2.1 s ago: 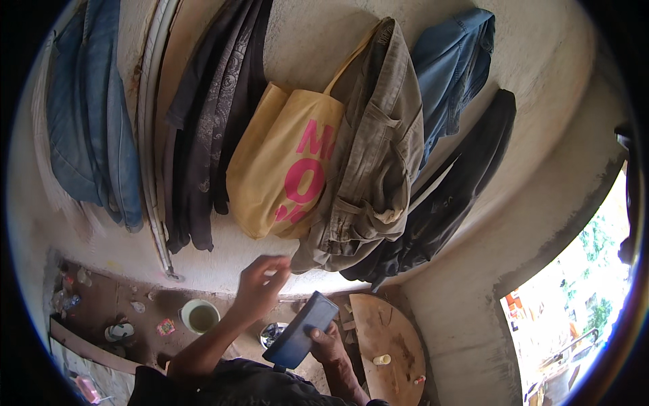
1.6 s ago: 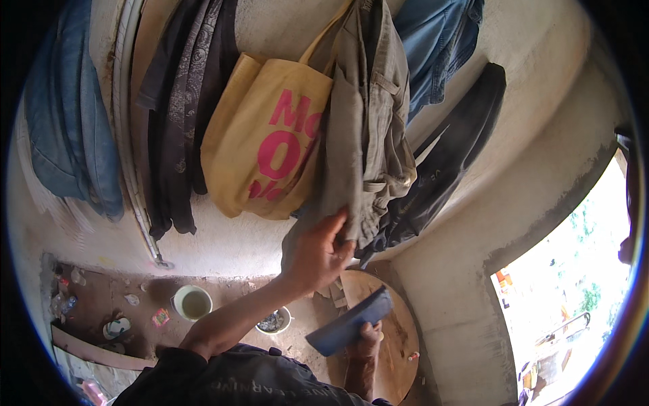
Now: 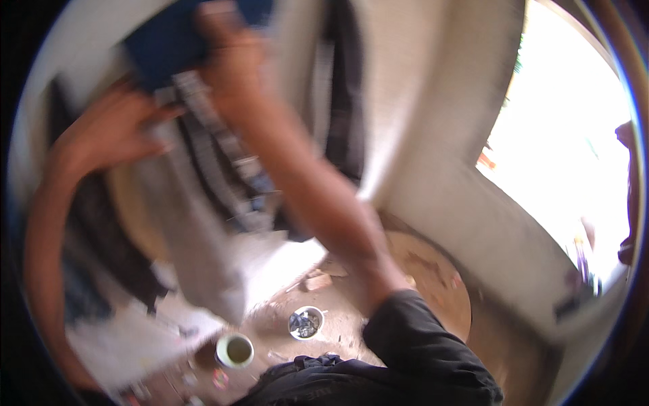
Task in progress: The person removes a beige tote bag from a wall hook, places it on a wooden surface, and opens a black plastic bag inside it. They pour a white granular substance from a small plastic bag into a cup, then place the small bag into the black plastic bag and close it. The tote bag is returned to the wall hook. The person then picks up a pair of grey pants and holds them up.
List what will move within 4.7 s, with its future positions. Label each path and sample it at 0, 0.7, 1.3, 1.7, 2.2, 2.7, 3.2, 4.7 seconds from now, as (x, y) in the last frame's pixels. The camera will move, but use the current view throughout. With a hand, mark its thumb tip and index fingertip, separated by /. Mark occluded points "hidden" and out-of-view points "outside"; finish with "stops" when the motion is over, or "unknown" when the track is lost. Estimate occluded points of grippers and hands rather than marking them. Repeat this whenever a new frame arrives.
smartphone in dark blue flip case: (191, 37) (162, 84) (167, 73) (165, 107) (161, 81) (150, 101) (163, 98) hidden
grey pants: (201, 193) (179, 199) (172, 208) (170, 212) (187, 209) (180, 210) (180, 214) (197, 179)
left hand: (149, 152)/(158, 113) (98, 139)/(105, 119) (123, 140)/(129, 124) (122, 154)/(129, 140) (153, 121)/(156, 111) (145, 136)/(137, 89) (165, 100)/(162, 69) (132, 168)/(128, 160)
right hand: (203, 24)/(212, 27) (151, 79)/(168, 81) (169, 67)/(189, 54) (161, 106)/(169, 100) (150, 97)/(178, 89) (163, 118)/(183, 89) (178, 173)/(190, 140) (274, 170)/(271, 156)

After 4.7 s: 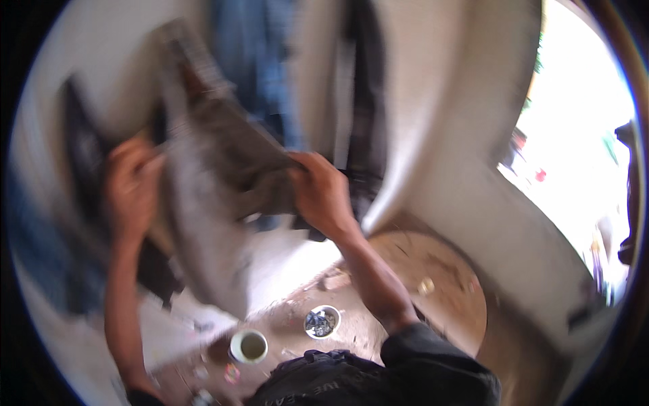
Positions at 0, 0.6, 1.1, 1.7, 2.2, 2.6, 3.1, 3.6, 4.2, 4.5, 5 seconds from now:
grey pants: (218, 178) (233, 142) (241, 137) (229, 180) stops
beige tote bag with pink lettering: (137, 221) (137, 221) (158, 197) (201, 194) (188, 193) (186, 201) (219, 192) (214, 192) (216, 190) (217, 177) (211, 166)
left hand: (152, 167)/(147, 158) (281, 177)/(267, 143) (258, 213)/(257, 199) (161, 158)/(137, 128) (176, 230)/(172, 229) (197, 240)/(198, 229) (260, 248)/(227, 239) (213, 246)/(218, 235) (239, 254)/(224, 239) (227, 250)/(225, 252) (213, 247)/(216, 253)
right hand: (296, 170)/(293, 155) (298, 128)/(294, 97) (147, 132)/(163, 113) (208, 103)/(207, 77) (197, 133)/(201, 121) (158, 155)/(166, 152) (211, 157)/(208, 147) (204, 157)/(201, 146) (200, 153)/(197, 144) (194, 134)/(193, 124) (169, 90)/(172, 90)

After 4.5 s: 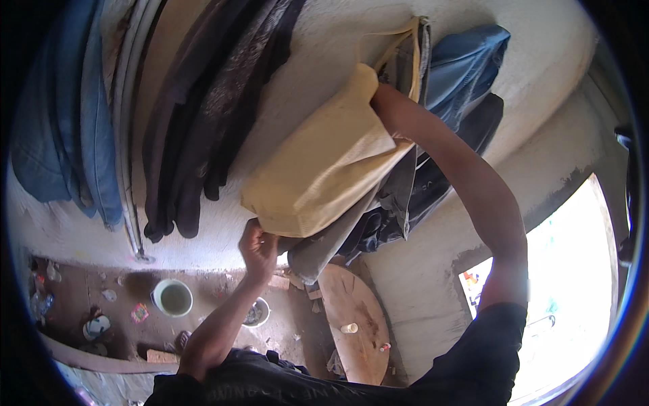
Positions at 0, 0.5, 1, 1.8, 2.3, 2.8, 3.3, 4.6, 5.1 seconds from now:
grey pants: (380, 193) (380, 193) (380, 193) (368, 155) (392, 154) (395, 262) (394, 294) (337, 285) (337, 285)
beige tote bag with pink lettering: (327, 162) (302, 136) (272, 138) (268, 150) stops
left hand: (277, 227)/(272, 227) (248, 209)/(246, 216) (236, 231)/(220, 213) (232, 241)/(227, 231) (237, 244)/(235, 234) (181, 311)/(180, 307) (189, 369)/(183, 367) (254, 368)/(247, 367) (219, 263)/(210, 255)
right hand: (352, 117)/(348, 102) (360, 57)/(354, 56) (406, 37)/(430, 46) (411, 41)/(423, 58) (494, 41)/(492, 51) unknown

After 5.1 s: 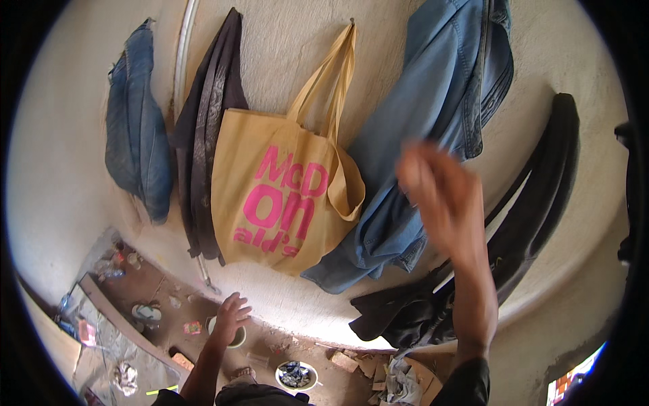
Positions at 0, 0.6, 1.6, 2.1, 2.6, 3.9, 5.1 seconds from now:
beige tote bag with pink lettering: (282, 193) (259, 180) (272, 196) (338, 381) outside outside outside
black plastic bag: hidden hidden hidden (335, 371) outside outside outside
left hand: (237, 303)/(240, 297) (242, 241)/(276, 240) (257, 260)/(287, 255) (273, 328)/(287, 331) (226, 405)/(225, 405) outside outside
right hand: (403, 174)/(408, 166) (379, 9)/(377, 27) (370, 11)/(377, 14) outside outside outside outside

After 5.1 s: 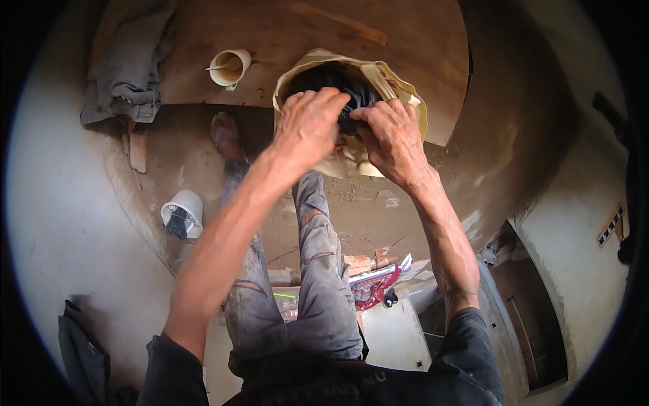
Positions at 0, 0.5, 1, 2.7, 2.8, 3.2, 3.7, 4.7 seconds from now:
beige tote bag with pink lettering: (350, 110) (354, 103) (356, 111) (350, 111) (351, 111) (349, 109) (346, 112) (279, 99)
black plastic bag: (340, 91) (349, 113) (353, 107) (333, 113) (334, 113) (334, 112) (338, 129) (281, 126)
black plastic bag with food box: hidden hidden hidden (312, 116) (313, 116) (328, 116) (476, 165) (194, 43)
left hand: (335, 120)/(346, 98) (299, 102)/(305, 85) (311, 75)/(307, 73) (297, 95)/(300, 62) (301, 95)/(303, 62) (303, 82)/(307, 47) (312, 91)/(309, 57) (179, 65)/(176, 70)
right hand: (369, 134)/(358, 118) (399, 133)/(400, 116) (427, 160)/(438, 143) (315, 139)/(321, 109) (316, 144)/(322, 113) (344, 142)/(341, 123) (531, 223)/(527, 209) (227, 27)/(209, 28)

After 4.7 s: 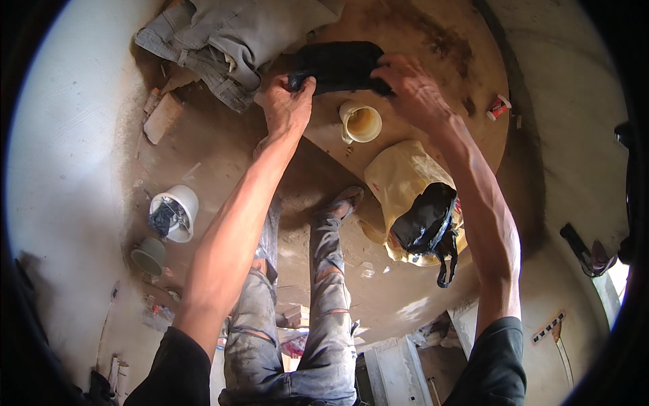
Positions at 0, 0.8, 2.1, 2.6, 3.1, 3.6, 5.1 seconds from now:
black plastic bag with food box: (337, 67) (342, 69) (342, 71) (342, 71) (351, 67) (345, 64) (335, 62)
metal spoon: hidden hidden hidden hidden hidden (364, 119) (362, 76)
left hand: (316, 79)/(298, 77) (305, 105)/(287, 76) (344, 137)/(359, 123) (314, 113)/(319, 91) (329, 66)/(330, 64) (339, 63)/(340, 60) (335, 44)/(339, 37)
right hand: (392, 89)/(377, 74) (344, 99)/(328, 67) (406, 74)/(426, 51) (370, 132)/(371, 125) (351, 124)/(353, 117) (361, 125)/(365, 118) (364, 86)/(366, 83)

